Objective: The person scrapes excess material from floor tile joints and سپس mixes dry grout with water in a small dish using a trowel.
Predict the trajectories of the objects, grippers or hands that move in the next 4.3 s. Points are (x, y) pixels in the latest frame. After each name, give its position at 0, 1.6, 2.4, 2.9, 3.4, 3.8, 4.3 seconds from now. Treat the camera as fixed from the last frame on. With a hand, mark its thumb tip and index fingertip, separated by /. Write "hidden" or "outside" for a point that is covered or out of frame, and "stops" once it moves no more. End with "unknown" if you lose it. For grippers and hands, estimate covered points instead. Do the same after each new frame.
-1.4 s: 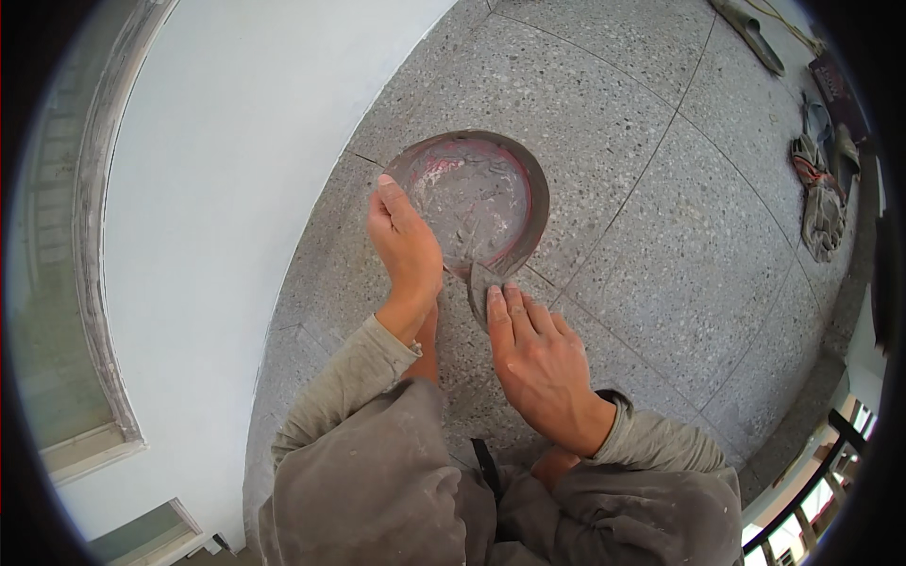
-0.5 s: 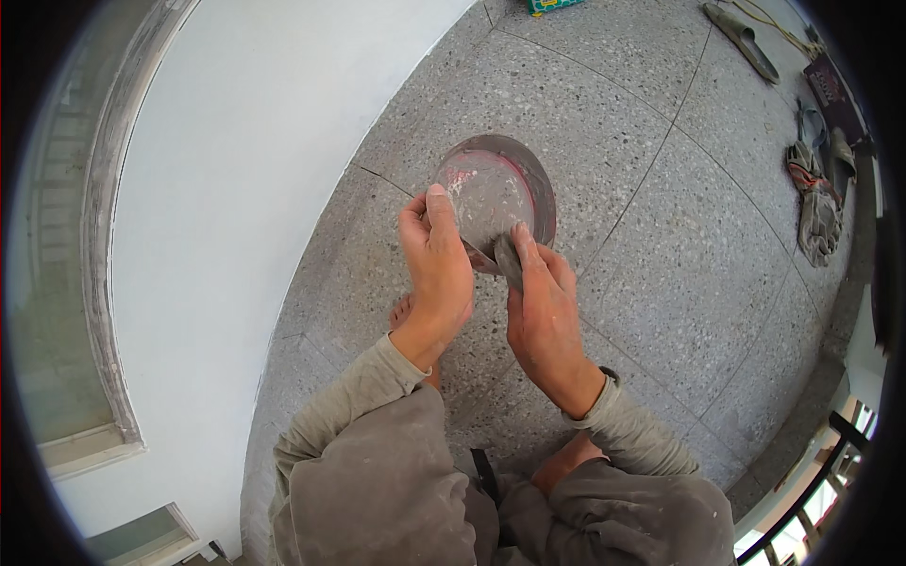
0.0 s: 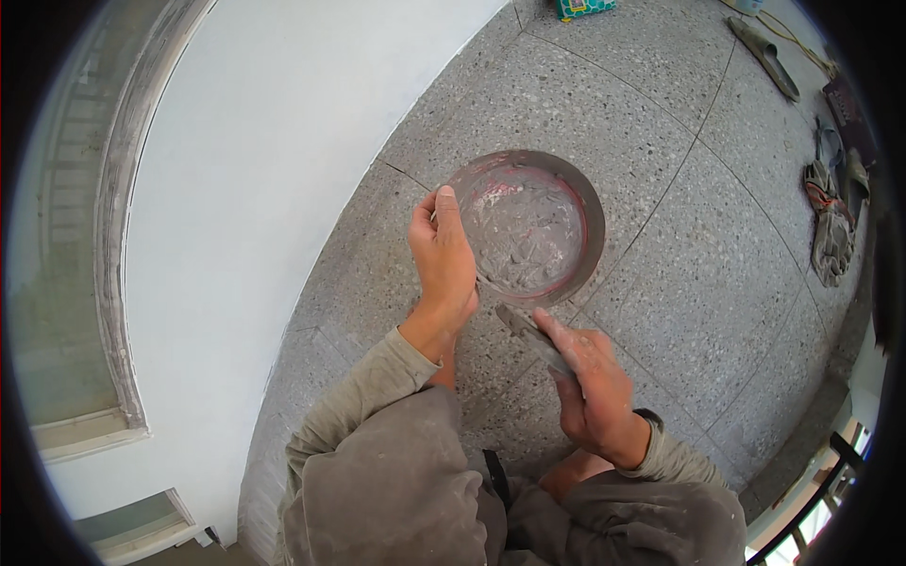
round grout-stained red dish: (524, 228) (538, 229) (532, 225) (533, 217) (531, 266) (461, 250) (461, 253)
gray rubber grout scraper: (535, 340) (584, 200) (618, 256) (542, 289) (555, 326) (699, 205) (676, 167)
left hand: (444, 188)/(455, 189) (489, 205)/(508, 175) (464, 199)/(480, 164) (456, 213)/(472, 166) (458, 221)/(481, 205) (377, 221)/(417, 208) (388, 220)/(420, 214)
right hand: (554, 368)/(546, 318) (597, 221)/(584, 177) (624, 274)/(616, 225) (557, 297)/(551, 256) (576, 317)/(564, 288) (702, 201)/(707, 185) (653, 196)/(658, 169)

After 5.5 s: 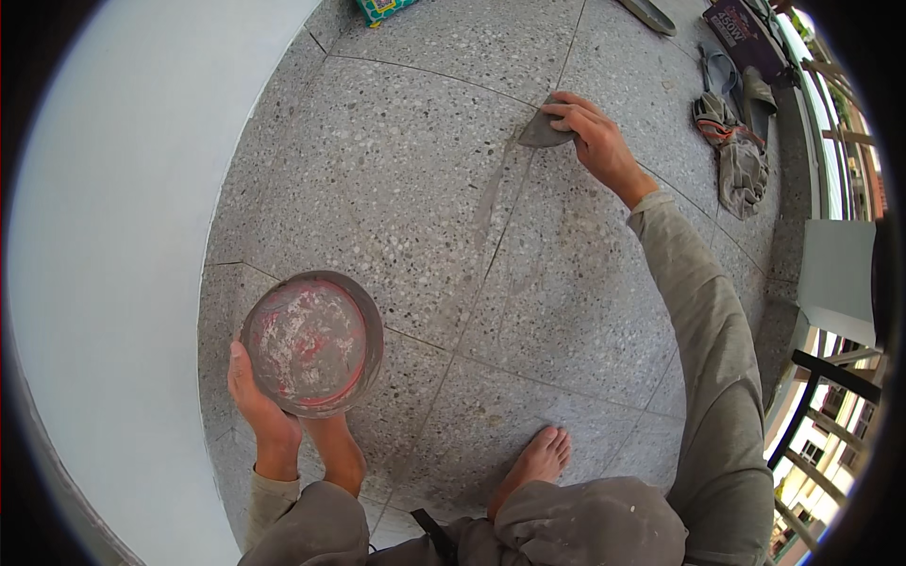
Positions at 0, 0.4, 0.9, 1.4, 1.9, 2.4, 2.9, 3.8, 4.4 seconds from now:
round grout-stained red dish: (311, 344) (312, 344) (313, 342) (314, 334) (324, 329) (322, 333) (309, 342) (292, 353) (277, 358)
gray rubber grout scraper: (546, 126) (565, 141) (494, 269) (525, 267) (472, 262) (497, 306) (462, 284) (536, 253) (427, 331)
left hand: (229, 342)/(257, 318) (232, 339)/(261, 315) (231, 339)/(264, 312) (229, 333)/(259, 305) (239, 323)/(268, 300) (231, 335)/(260, 307) (223, 341)/(251, 314) (208, 359)/(236, 329) (196, 370)/(219, 335)
right hand: (570, 134)/(554, 125) (598, 144)/(580, 130) (519, 276)/(505, 253) (558, 266)/(528, 253) (496, 283)/(480, 252) (526, 318)/(500, 303) (489, 301)/(471, 270) (556, 280)/(545, 245) (459, 343)/(432, 318)

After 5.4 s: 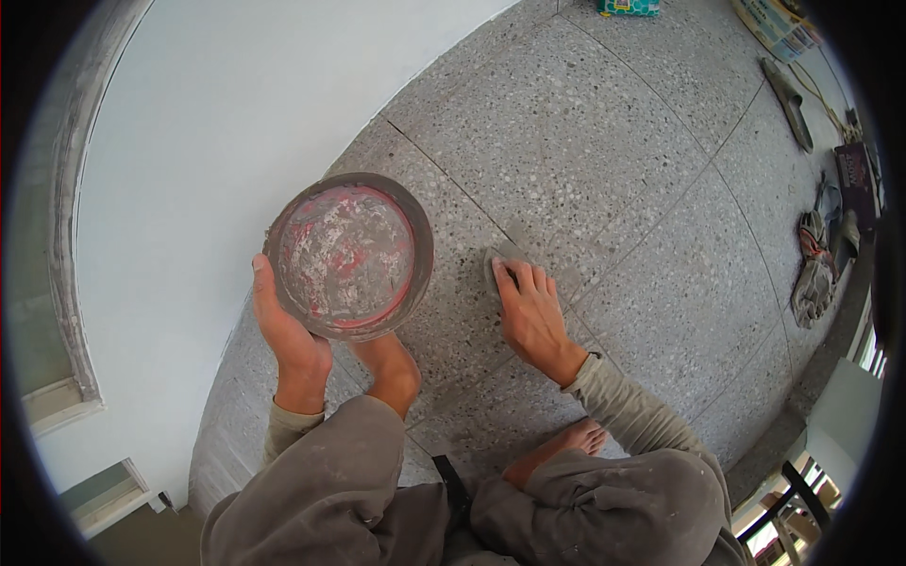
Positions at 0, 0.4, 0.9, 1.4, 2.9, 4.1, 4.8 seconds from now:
round grout-stained red dish: (348, 256) (333, 258) (334, 268) (342, 264) hidden (360, 267) (417, 266)
gray rubber grout scraper: (497, 273) (466, 275) (463, 199) (577, 343) (526, 377) (557, 311) (669, 197)
left hand: (256, 251)/(289, 223) (245, 264)/(273, 235) (245, 272)/(274, 244) (251, 267)/(283, 239) unknown
right hand: (514, 284)/(506, 242) (483, 279)/(470, 240) (493, 204)/(471, 187) (591, 352)/(571, 335) (550, 382)/(528, 362) (581, 337)/(570, 307) (664, 229)/(666, 203)

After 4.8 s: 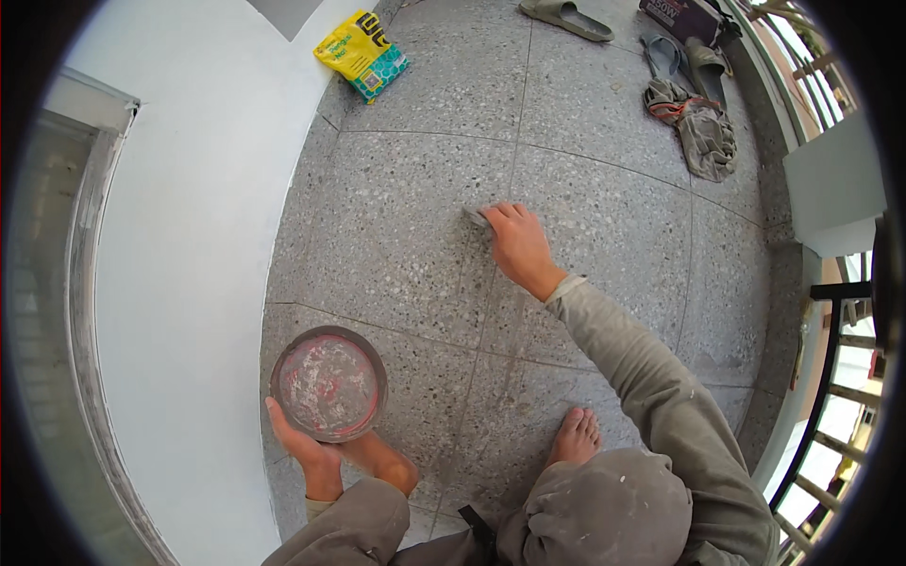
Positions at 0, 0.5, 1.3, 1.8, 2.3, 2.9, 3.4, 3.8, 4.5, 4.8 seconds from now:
round grout-stained red dish: (328, 383) (347, 357) (518, 258) (518, 258) (542, 260) hidden hidden hidden hidden hidden
gray rubber grout scraper: (477, 219) (560, 249) (621, 268) (632, 291) stops
yellow and teal grout bag: (362, 55) (362, 55) (362, 55) (352, 61) (341, 74) hidden hidden hidden hidden hidden
left hand: (266, 401)/(285, 374) (268, 356)/(294, 335) (379, 113)/(347, 121) (332, 74)/(328, 75) (254, 103)/(258, 100) unknown
right hand: (495, 243)/(481, 225) (562, 263)/(553, 247) (634, 273)/(632, 256) (649, 294)/(662, 282) (578, 292)/(582, 293) unknown

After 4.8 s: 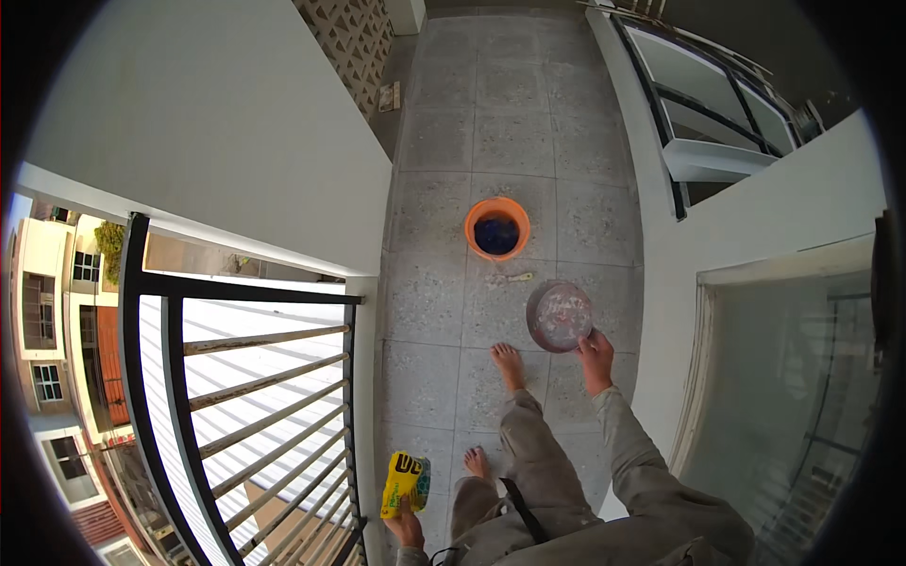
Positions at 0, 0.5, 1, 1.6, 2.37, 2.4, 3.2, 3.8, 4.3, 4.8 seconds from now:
round grout-stained red dish: (559, 316) (516, 229) (514, 228) (514, 227) (491, 337) (487, 344) (434, 401) (424, 407) stops
yellow and teal grout bag: (406, 484) (464, 454) (470, 460) (483, 456) (487, 480) (486, 483) (451, 456) (453, 424) stops
left hand: (403, 493)/(396, 487) (460, 470)/(458, 469) (470, 478)/(467, 480) (483, 472)/(481, 475) (502, 497)/(499, 497) (502, 498)/(500, 498) (468, 460)/(466, 458) (462, 430)/(463, 426) (463, 413)/(461, 415) (461, 417)/(460, 420)
right hand: (581, 332)/(584, 322) (526, 234)/(534, 233) (518, 229)/(526, 231) (535, 234)/(533, 233) (514, 331)/(512, 327) (512, 337)/(510, 332) (432, 380)/(431, 378) (464, 407)/(459, 408) (460, 405)/(461, 405) (455, 408)/(459, 408)

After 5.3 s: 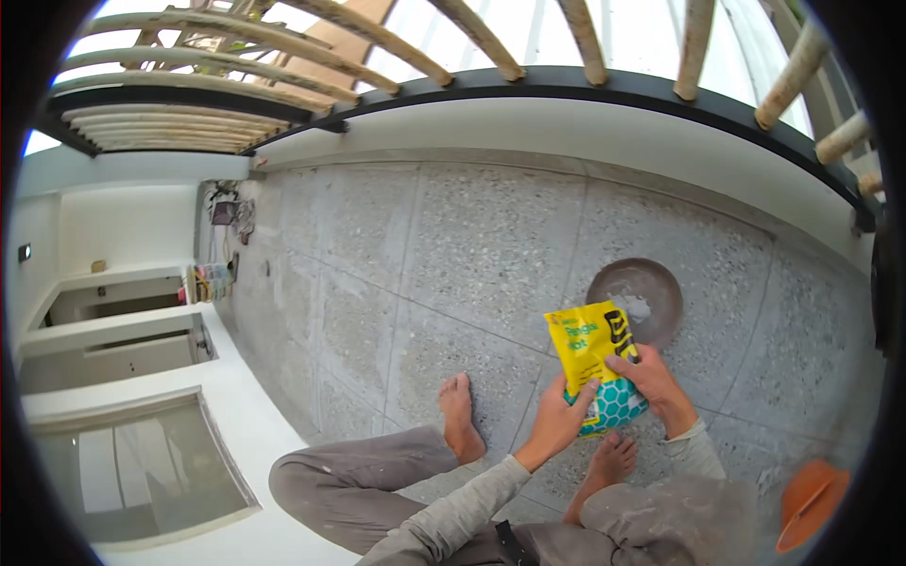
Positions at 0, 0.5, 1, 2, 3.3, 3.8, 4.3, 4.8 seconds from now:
yellow and teal grout bag: (597, 366) (628, 374) (642, 372) (618, 347) (647, 374) (633, 380) (615, 385) (624, 393)
left hand: (594, 379)/(589, 369) (618, 315)/(594, 302) (640, 333)/(635, 341) (604, 298)/(608, 308) (641, 329)/(646, 334) (628, 340)/(634, 346) (594, 339)/(588, 337) (622, 350)/(614, 357)
right hand: (608, 356)/(604, 351) (635, 360)/(635, 355) (651, 351)/(645, 348) (624, 319)/(618, 324) (660, 340)/(648, 350) (642, 347)/(631, 350) (623, 385)/(615, 366) (625, 380)/(617, 372)

